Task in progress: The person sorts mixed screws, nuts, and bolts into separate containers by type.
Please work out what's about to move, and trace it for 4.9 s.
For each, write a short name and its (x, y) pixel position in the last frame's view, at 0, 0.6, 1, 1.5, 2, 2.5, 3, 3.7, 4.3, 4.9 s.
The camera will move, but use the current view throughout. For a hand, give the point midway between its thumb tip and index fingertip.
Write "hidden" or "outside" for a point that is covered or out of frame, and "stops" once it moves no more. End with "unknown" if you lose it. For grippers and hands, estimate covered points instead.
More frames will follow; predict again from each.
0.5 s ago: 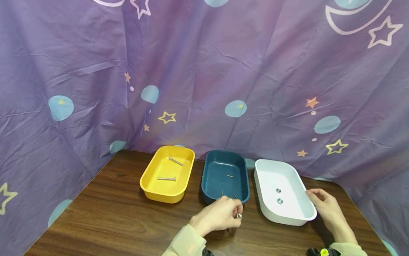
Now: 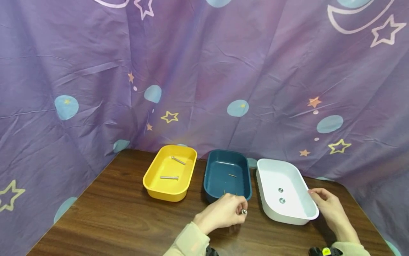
silver hex nut: (244, 212) (252, 208) (264, 194) (269, 200) hidden hidden hidden hidden hidden hidden
left hand: (249, 211) (258, 207) (268, 195) (279, 186) (280, 183) (274, 185) (264, 201) (248, 219) (240, 217) (240, 222)

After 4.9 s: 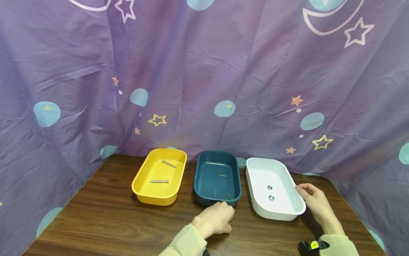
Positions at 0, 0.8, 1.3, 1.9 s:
silver hex nut: hidden (237, 222) (253, 207) (258, 197)
left hand: (231, 222) (243, 220) (259, 207) (273, 179)

